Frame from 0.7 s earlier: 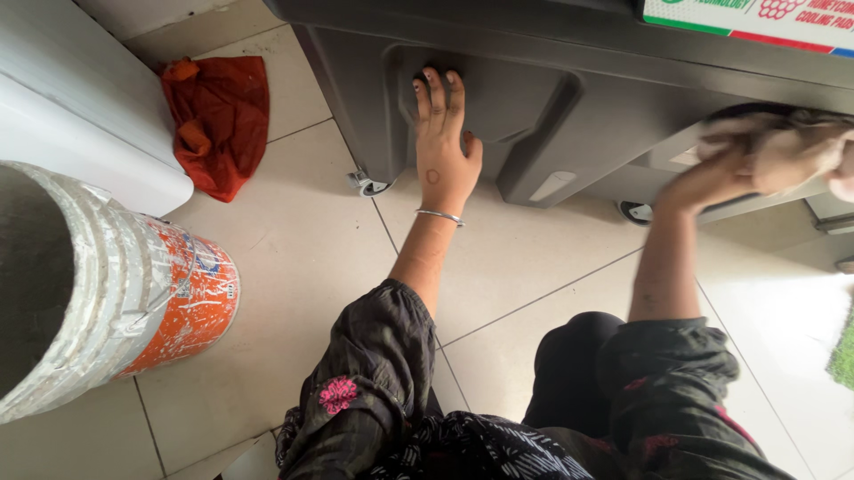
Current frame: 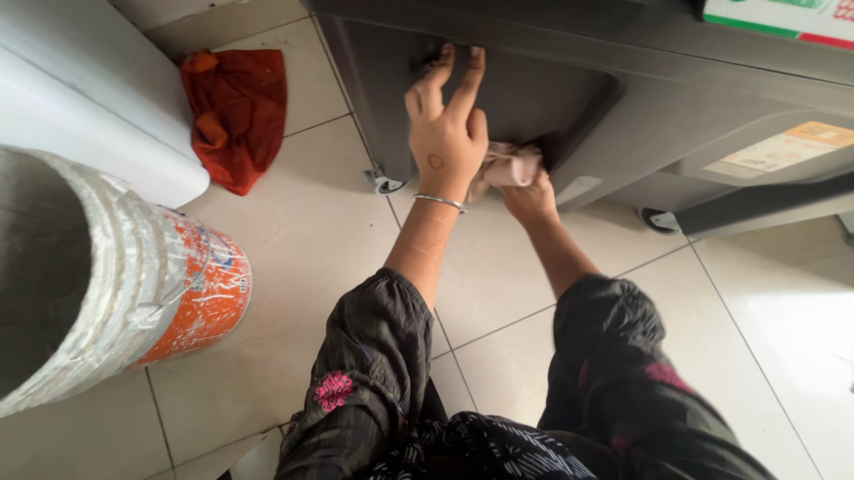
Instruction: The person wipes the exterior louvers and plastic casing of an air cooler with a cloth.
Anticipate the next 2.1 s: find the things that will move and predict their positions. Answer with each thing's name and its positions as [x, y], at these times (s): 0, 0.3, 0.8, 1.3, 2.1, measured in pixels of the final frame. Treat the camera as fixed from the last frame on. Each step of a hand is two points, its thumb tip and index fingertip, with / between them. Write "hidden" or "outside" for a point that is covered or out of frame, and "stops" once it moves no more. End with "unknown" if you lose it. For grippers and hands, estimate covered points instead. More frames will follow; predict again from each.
pale pink wiping cloth: [510, 165] [501, 171] [525, 88] [421, 164] [560, 136]
left hand: [464, 109]/[480, 52] [462, 115]/[484, 55] [456, 57]/[453, 60] [485, 98]/[460, 57] [477, 138]/[462, 80]
right hand: [500, 171]/[501, 151] [504, 176]/[497, 155] [495, 130]/[503, 92] [436, 167]/[438, 139] [575, 161]/[565, 141]

